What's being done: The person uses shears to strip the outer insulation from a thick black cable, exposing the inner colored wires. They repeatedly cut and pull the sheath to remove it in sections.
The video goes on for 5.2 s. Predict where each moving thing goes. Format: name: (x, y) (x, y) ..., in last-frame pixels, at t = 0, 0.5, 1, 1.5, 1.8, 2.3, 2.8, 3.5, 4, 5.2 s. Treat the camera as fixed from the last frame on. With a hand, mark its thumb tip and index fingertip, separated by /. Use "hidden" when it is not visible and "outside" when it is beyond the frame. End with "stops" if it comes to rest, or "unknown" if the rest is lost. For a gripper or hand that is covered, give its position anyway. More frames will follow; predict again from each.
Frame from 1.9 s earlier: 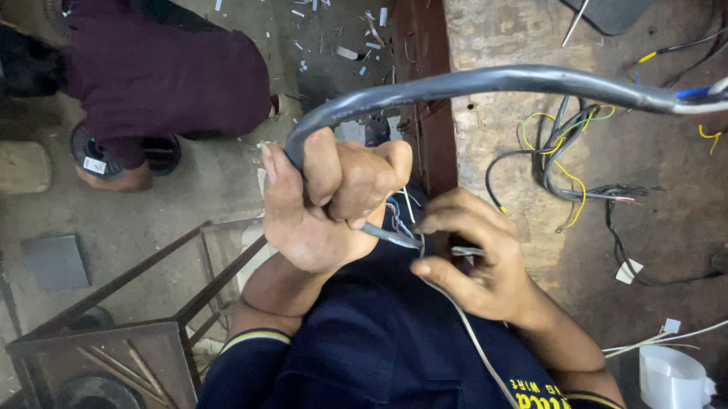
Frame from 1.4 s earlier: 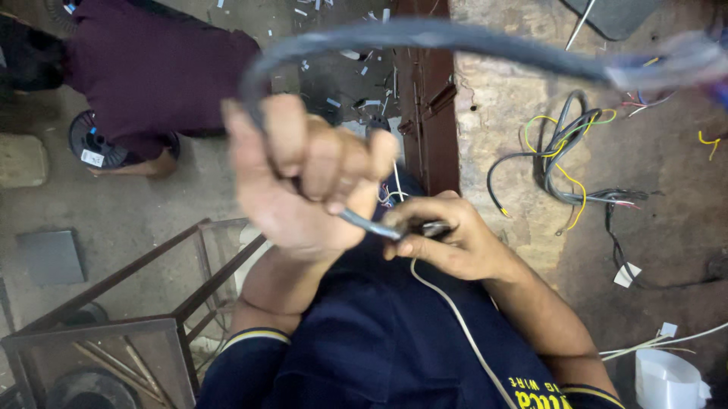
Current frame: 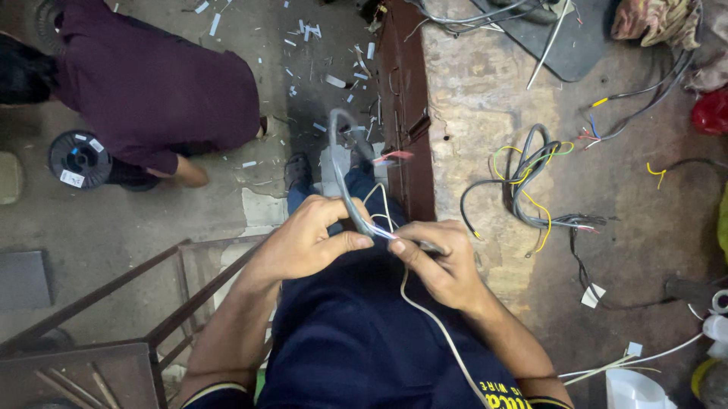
thick dark grey multi-core cable: (347, 199) (371, 203) (357, 200) (384, 193) (392, 179) (374, 169) (374, 158) (373, 160) (376, 170) (409, 205)
large brass-handled shears: (430, 247) (450, 250) (422, 246) (449, 215) (452, 215) (395, 209) (462, 196) (471, 213) (480, 209) (438, 225)
left hand: (369, 241)/(367, 230) (386, 254)/(381, 223) (350, 184)/(374, 194) (367, 189)/(363, 171) (386, 168)/(379, 170) (371, 150)/(383, 169) (371, 159)/(379, 176) (367, 162)/(365, 167) (372, 167)/(371, 172) (394, 221)/(403, 214)
right hand: (397, 245)/(394, 245) (414, 247)/(413, 254) (389, 250)/(390, 258) (417, 214)/(409, 223) (423, 214)/(412, 218) (371, 212)/(371, 210) (456, 196)/(470, 170) (475, 266)/(477, 237) (497, 256)/(500, 226) (423, 275)/(454, 245)

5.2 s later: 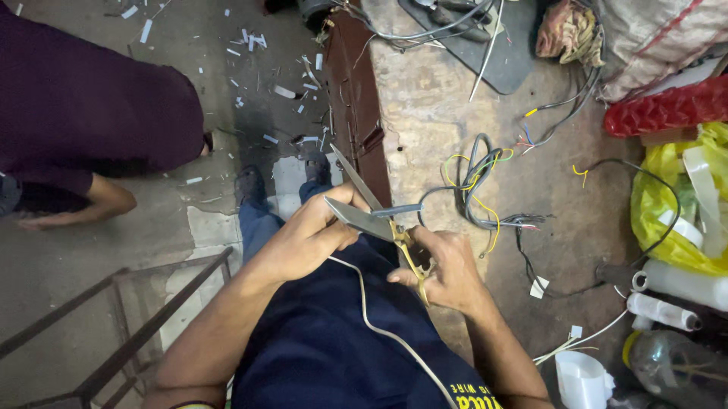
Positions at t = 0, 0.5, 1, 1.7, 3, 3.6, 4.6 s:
thick dark grey multi-core cable: (370, 215) (366, 216) (346, 224) (347, 196) (26, 172) (189, 168) (275, 151)
large brass-handled shears: (397, 233) (391, 236) (385, 230) (397, 157) (433, 167) (429, 176) (344, 209)
left hand: (356, 231)/(365, 224) (357, 222)/(355, 228) (357, 215)/(363, 219) (337, 198)/(342, 184) (49, 163)/(48, 163) (177, 166)/(171, 168) (271, 224)/(279, 177)
right hand: (387, 282)/(413, 250) (382, 281)/(410, 260) (385, 273)/(411, 263) (361, 218)/(375, 192) (432, 203)/(438, 191) (423, 141)/(427, 119) (320, 195)/(317, 191)

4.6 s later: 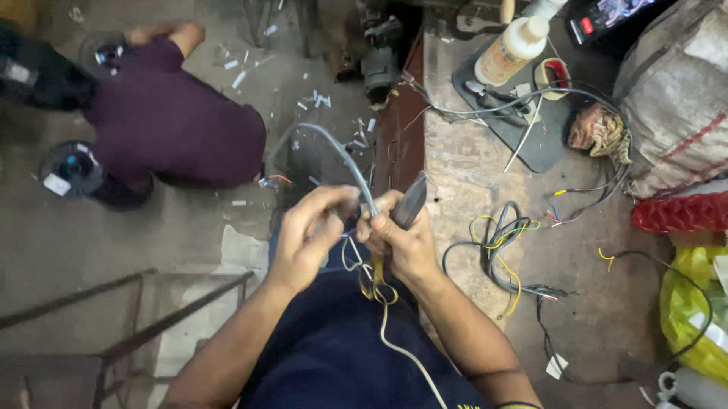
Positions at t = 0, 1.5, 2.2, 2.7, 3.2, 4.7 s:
thick dark grey multi-core cable: (355, 173) (252, 207) (245, 210) (281, 207) (303, 159) (296, 154)
large brass-handled shears: (392, 233) (375, 261) (370, 272) (361, 267) (379, 245) (379, 257)
left hand: (346, 218)/(354, 192) (256, 225)/(313, 216) (199, 200)/(274, 228) (269, 192)/(307, 224) (272, 153)/(311, 195) (245, 159)/(294, 217)
right hand: (376, 216)/(374, 214) (354, 268)/(344, 261) (341, 274)/(340, 268) (330, 275)/(330, 263) (351, 249)/(348, 240) (361, 270)/(380, 273)

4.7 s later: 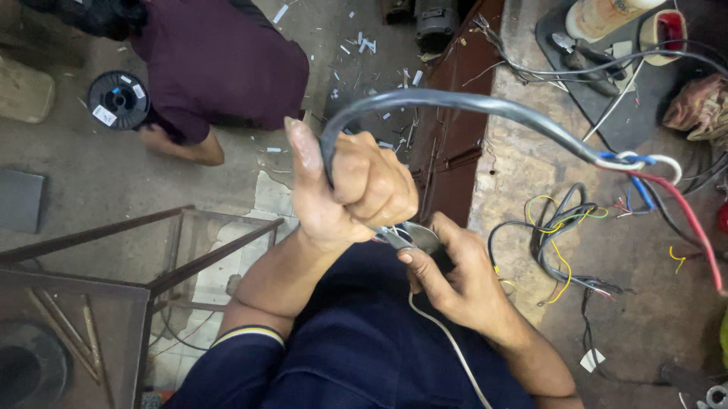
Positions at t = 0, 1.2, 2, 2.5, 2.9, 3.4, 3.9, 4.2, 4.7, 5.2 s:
thick dark grey multi-core cable: (341, 119) (350, 146) (367, 175) (376, 205) (359, 196) (338, 145) (364, 189) (354, 193) (393, 209) (387, 193)
large brass-handled shears: (423, 241) (443, 273) (453, 276) (459, 290) (448, 275) (518, 261) (459, 301) (458, 300) (467, 301) (458, 302)
left hand: (279, 124)/(333, 195) (308, 159)/(351, 216) (320, 182)/(352, 237) (337, 221)/(365, 253) (315, 213)/(352, 252) (281, 143)/(323, 213) (304, 174)/(342, 246) (307, 196)/(340, 243) (350, 213)/(368, 255) (358, 209)/(379, 250)
right hand: (402, 254)/(423, 259) (399, 258)/(407, 244) (406, 269)/(410, 271) (413, 278)/(420, 273) (408, 275)/(415, 264) (529, 260)/(514, 245) (431, 299)/(436, 302) (428, 298)/(436, 300) (432, 288)/(442, 297) (432, 292)/(437, 280)

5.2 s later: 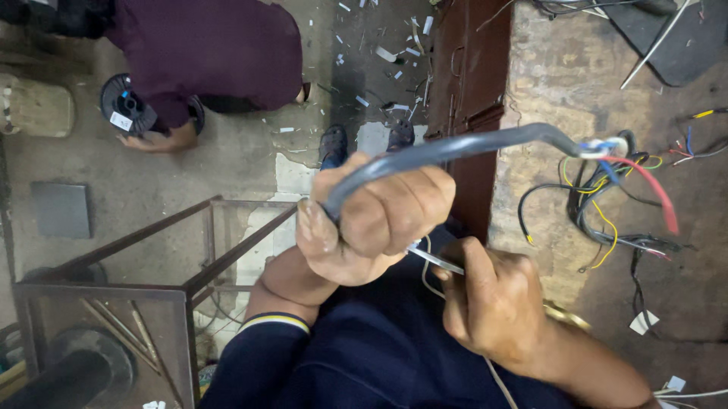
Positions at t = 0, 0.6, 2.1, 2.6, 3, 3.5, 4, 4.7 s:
thick dark grey multi-core cable: (355, 182) (352, 214) (339, 214) (385, 278) (407, 270) (389, 322) (417, 264) (426, 251)
large brass-handled shears: (478, 278) (478, 284) (460, 291) (542, 320) (532, 317) (517, 303) (544, 311) (518, 289)
left hand: (303, 214)/(364, 243) (269, 236)/(347, 250) (258, 230)/(341, 263) (320, 261)/(384, 282) (336, 266)/(390, 291) (310, 306)/(381, 308) (353, 254)/(408, 285) (366, 261)/(411, 280)
right hand: (448, 270)/(452, 257) (449, 282)/(444, 270) (442, 291)/(437, 274) (466, 312)/(460, 287) (458, 298)/(462, 283) (445, 287)/(447, 272) (464, 299)/(459, 286) (452, 275)/(459, 244)

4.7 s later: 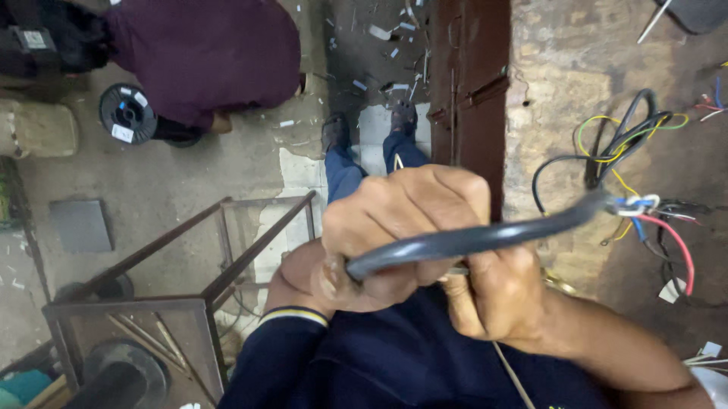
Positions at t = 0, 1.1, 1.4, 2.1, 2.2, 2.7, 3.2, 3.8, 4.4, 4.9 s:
thick dark grey multi-core cable: (392, 254) (359, 203) (355, 180) (390, 190) (404, 162) (389, 144) (385, 168) (392, 200) (387, 194) (415, 184)
large brass-handled shears: (512, 276) (488, 247) (477, 223) (453, 199) (469, 172) (422, 171) (455, 159) (462, 168) (454, 159) (465, 176)
left hand: (317, 275)/(385, 283) (425, 240)/(417, 220) (408, 207)/(390, 208) (312, 143)/(359, 141) (339, 173)/(378, 143) (396, 149)/(406, 137) (405, 140)/(412, 129) (416, 161)/(417, 150) (404, 140)/(410, 152) (417, 168)/(425, 164)
right hand: (444, 266)/(448, 234) (451, 230)/(444, 218) (427, 223)/(421, 212) (416, 205)/(432, 219) (424, 178)/(420, 184) (388, 182)/(391, 185) (454, 160)/(440, 135) (430, 148)/(430, 132) (423, 141)/(423, 136) (441, 170)/(432, 148)

